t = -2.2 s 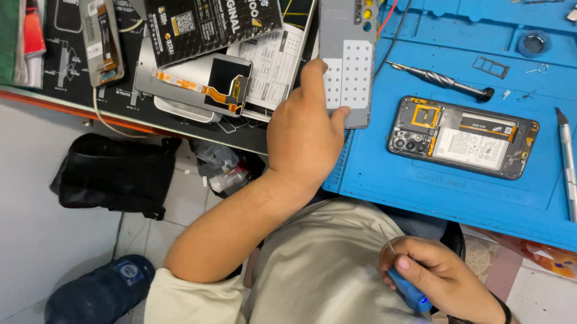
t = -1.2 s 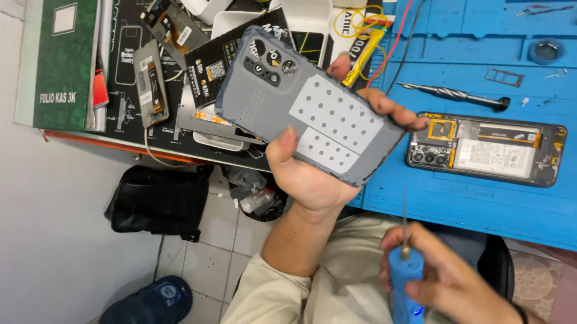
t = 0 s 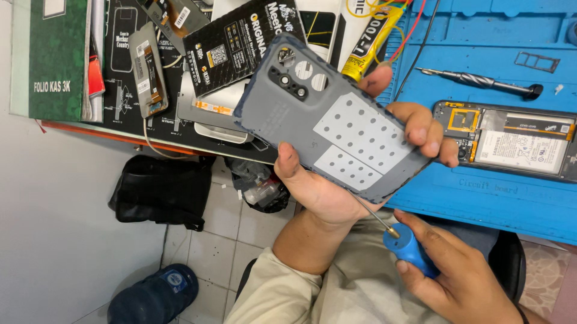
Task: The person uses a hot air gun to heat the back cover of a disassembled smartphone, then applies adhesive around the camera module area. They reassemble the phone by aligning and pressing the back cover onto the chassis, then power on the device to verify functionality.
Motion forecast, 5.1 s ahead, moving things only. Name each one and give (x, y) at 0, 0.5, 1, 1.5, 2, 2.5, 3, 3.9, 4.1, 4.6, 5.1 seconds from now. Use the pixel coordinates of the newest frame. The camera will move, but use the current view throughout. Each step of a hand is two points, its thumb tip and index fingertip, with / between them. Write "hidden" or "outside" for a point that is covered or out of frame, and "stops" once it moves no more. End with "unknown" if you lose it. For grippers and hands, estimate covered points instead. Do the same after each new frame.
gray phone back cover: (332, 120) (329, 119) (330, 116) (332, 120) (337, 121) (336, 122) (332, 125) (317, 141) (316, 145) (315, 149) (298, 98)
blue rotary glue remover tool: (410, 251) (417, 247) (426, 249) (423, 250) (423, 248) (419, 247) (419, 245) (418, 247) (415, 247) (414, 244) (441, 252)
left hand: (272, 147)/(375, 96) (266, 142)/(373, 88) (265, 140)/(373, 77) (266, 137)/(383, 77) (272, 140)/(393, 88) (269, 139)/(391, 84) (265, 148)/(388, 90) (266, 179)/(346, 116) (269, 184)/(342, 120) (266, 182)/(334, 112) (295, 158)/(337, 84)
right hand: (401, 269)/(402, 216) (409, 263)/(413, 215) (416, 264)/(423, 218) (413, 264)/(417, 218) (411, 261)/(416, 215) (408, 257)/(415, 216) (406, 255)/(413, 212) (407, 259)/(413, 216) (403, 259)/(408, 217) (404, 258)/(409, 216) (428, 273)/(432, 218)

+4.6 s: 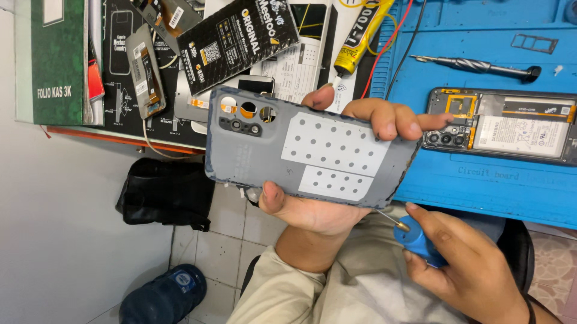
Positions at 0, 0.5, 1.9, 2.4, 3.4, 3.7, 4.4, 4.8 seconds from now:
gray phone back cover: (309, 148) (290, 95) (292, 102) (275, 108) (276, 105) (279, 104) stops
blue rotary glue remover tool: (418, 241) (446, 249) (408, 255) (403, 260) (405, 259) (406, 257) (409, 254) (412, 252)
left hand: (260, 183)/(327, 108) (290, 157)/(332, 79) (293, 172)/(350, 60) (288, 183)/(333, 70) (284, 178)/(329, 67) (287, 176)/(330, 70) (287, 180)/(330, 84) (290, 178)/(334, 85)
right hand: (408, 255)/(413, 212) (434, 270)/(437, 213) (398, 268)/(401, 221) (397, 280)/(394, 227) (401, 280)/(402, 223) (399, 279)/(401, 221) (400, 274)/(407, 218) (403, 270)/(412, 215)

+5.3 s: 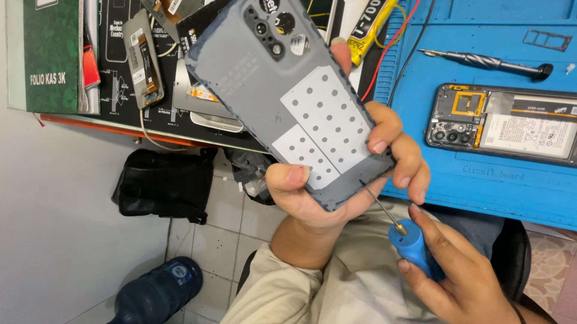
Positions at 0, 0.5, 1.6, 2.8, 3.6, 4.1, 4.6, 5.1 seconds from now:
gray phone back cover: (287, 95) (289, 97) (293, 100) (308, 54) (363, 33) (383, 62) stops
blue rotary glue remover tool: (414, 249) (419, 246) (427, 241) (446, 237) (445, 240) (446, 280) (482, 288) (523, 297)
left hand: (291, 173)/(335, 65) (293, 177)/(337, 72) (293, 174)/(343, 75) (351, 98)/(366, 67) (398, 45)/outside (387, 246)/(368, 237) (338, 273)/(336, 267) (266, 183)/(268, 181)
right hand: (404, 265)/(417, 212) (411, 260)/(426, 210) (417, 256)/(433, 201) (436, 243)/(454, 188) (440, 245)/(442, 191) (427, 286)/(416, 263) (448, 304)/(447, 294) (503, 289)/(498, 286)

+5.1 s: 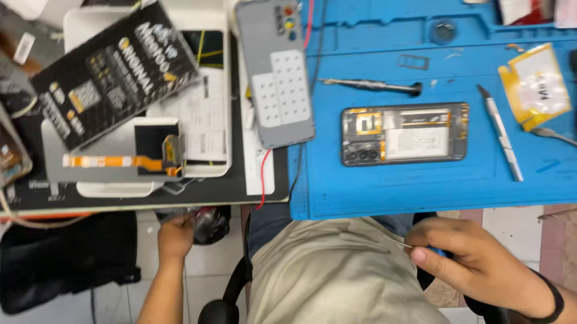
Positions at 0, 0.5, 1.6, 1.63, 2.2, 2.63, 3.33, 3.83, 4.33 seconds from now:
blue rotary glue remover tool: (435, 252) outside hidden hidden outside outside stops
left hand: (191, 216)/(192, 212) (197, 201)/(194, 199) (200, 204)/(198, 201) (200, 203)/(198, 201) (186, 197)/(183, 193) (227, 215)/(225, 226) (298, 242)/(293, 248) (346, 260)/(340, 258) (365, 321)/(365, 311)
right hand: (420, 254)/(416, 251) outside unknown

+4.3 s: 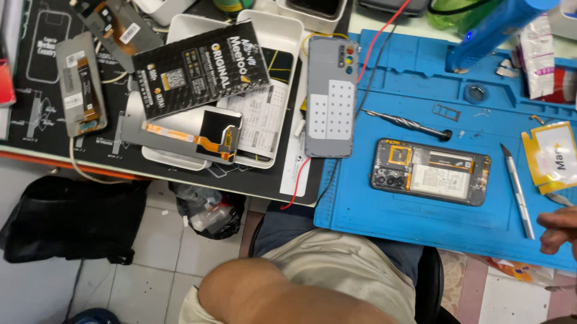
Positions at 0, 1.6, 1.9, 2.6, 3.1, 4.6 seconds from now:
left hand: outside/(377, 321) (328, 211)/(327, 201) (326, 212)/(324, 200) (315, 210)/(316, 197) (316, 205)/(316, 192) (385, 243)/(383, 227)
right hand: (528, 234)/(524, 218) outside outside outside outside (541, 97)/outside

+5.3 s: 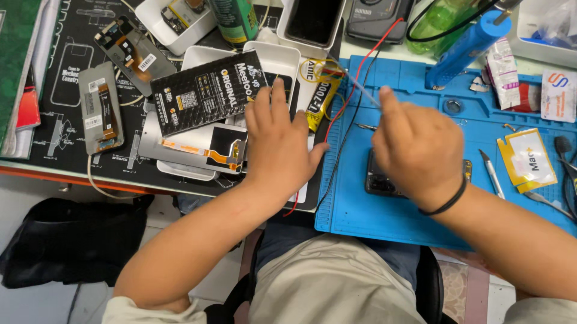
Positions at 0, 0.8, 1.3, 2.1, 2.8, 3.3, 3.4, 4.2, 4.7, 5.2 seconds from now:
yellow T-7000 glue tube: (322, 95) (288, 101) (479, 237) (517, 225) (441, 167) (446, 165) (446, 164) (450, 160) (454, 155) (460, 152)
small white glue cap: hidden hidden (391, 238) (344, 243) (363, 211) (366, 210) stops
yellow rubber band: hidden (245, 83) (273, 127) stops
left hand: (323, 146)/(298, 120) (291, 164)/(280, 137) (402, 249)/(403, 223) (349, 247)/(346, 241) (394, 234)/(366, 185) (396, 233)/(366, 197) (396, 233)/(366, 198) (396, 231)/(365, 203) stops
right hand: (382, 127)/(381, 96) (326, 166)/(322, 134) (453, 248)/(442, 219) (496, 237)/(494, 204) (403, 187)/(414, 171) (407, 178)/(417, 173) (407, 177)/(417, 173) (411, 165)/(417, 170) (416, 157)/(429, 153) (421, 152)/(435, 150)

